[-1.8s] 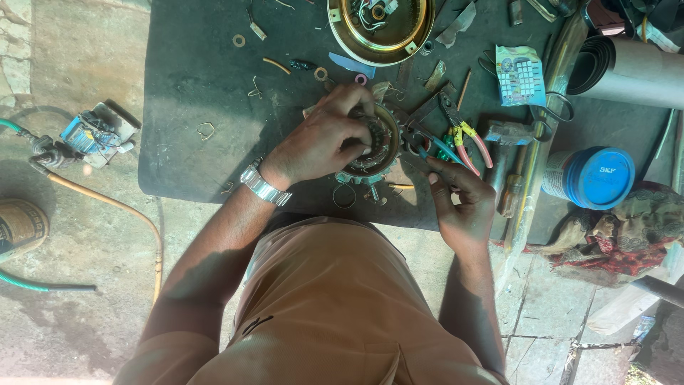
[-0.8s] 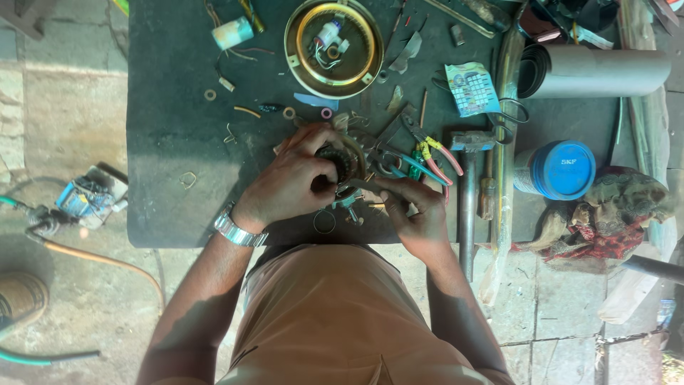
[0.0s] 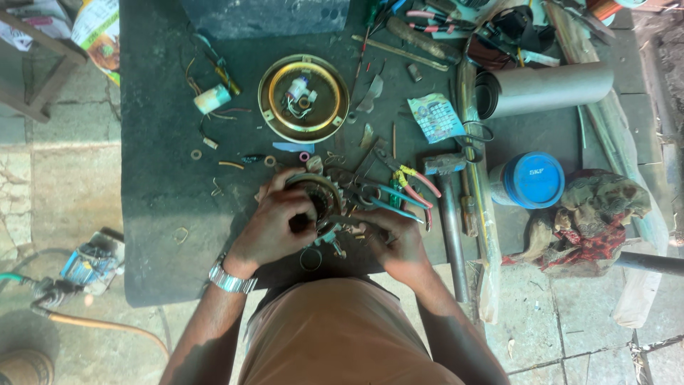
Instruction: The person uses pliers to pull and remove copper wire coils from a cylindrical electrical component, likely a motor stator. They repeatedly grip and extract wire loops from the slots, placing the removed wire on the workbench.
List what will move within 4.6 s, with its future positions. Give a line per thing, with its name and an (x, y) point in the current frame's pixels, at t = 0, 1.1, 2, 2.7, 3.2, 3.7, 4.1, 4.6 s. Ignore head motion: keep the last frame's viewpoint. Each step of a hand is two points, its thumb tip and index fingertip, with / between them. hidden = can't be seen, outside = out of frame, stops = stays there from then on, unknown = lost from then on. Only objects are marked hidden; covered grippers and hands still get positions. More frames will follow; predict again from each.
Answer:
left hand: (312, 226)/(308, 222) (315, 228)/(313, 220) (315, 229)/(314, 223) (314, 226)/(311, 226) (311, 227)/(310, 223) (314, 217)/(318, 215) (314, 219)/(324, 209) (343, 242)/(337, 205)
right hand: (365, 228)/(355, 214) (360, 235)/(352, 215) (362, 238)/(354, 217) (363, 237)/(353, 214) (361, 231)/(354, 213) (357, 223)/(348, 204) (341, 222)/(337, 207) (341, 219)/(338, 207)

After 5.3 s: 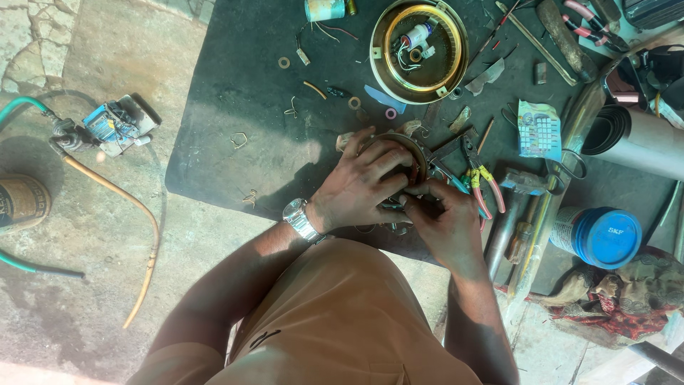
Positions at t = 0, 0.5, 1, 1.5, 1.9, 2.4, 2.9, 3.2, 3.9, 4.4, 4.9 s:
left hand: (403, 216)/(397, 185) (406, 216)/(399, 183) (405, 211)/(397, 187) (398, 210)/(401, 186) (403, 211)/(401, 183) (398, 212)/(402, 187) (391, 222)/(353, 131) (389, 219)/(334, 131) stops

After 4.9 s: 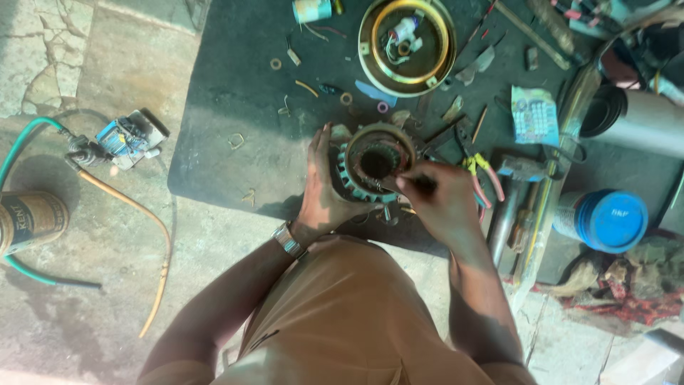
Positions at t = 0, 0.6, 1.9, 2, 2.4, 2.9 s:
flat metal blade: (391, 183) (442, 160) (447, 194) stops
left hand: (383, 206)/(327, 125) (378, 206)/(340, 131) (381, 168)/(387, 160) (379, 164)/(388, 159) (381, 157)/(392, 158) (375, 159)/(383, 161)
right hand: (400, 183)/(403, 177) (452, 160)/(452, 157) (459, 197)/(458, 194) stops

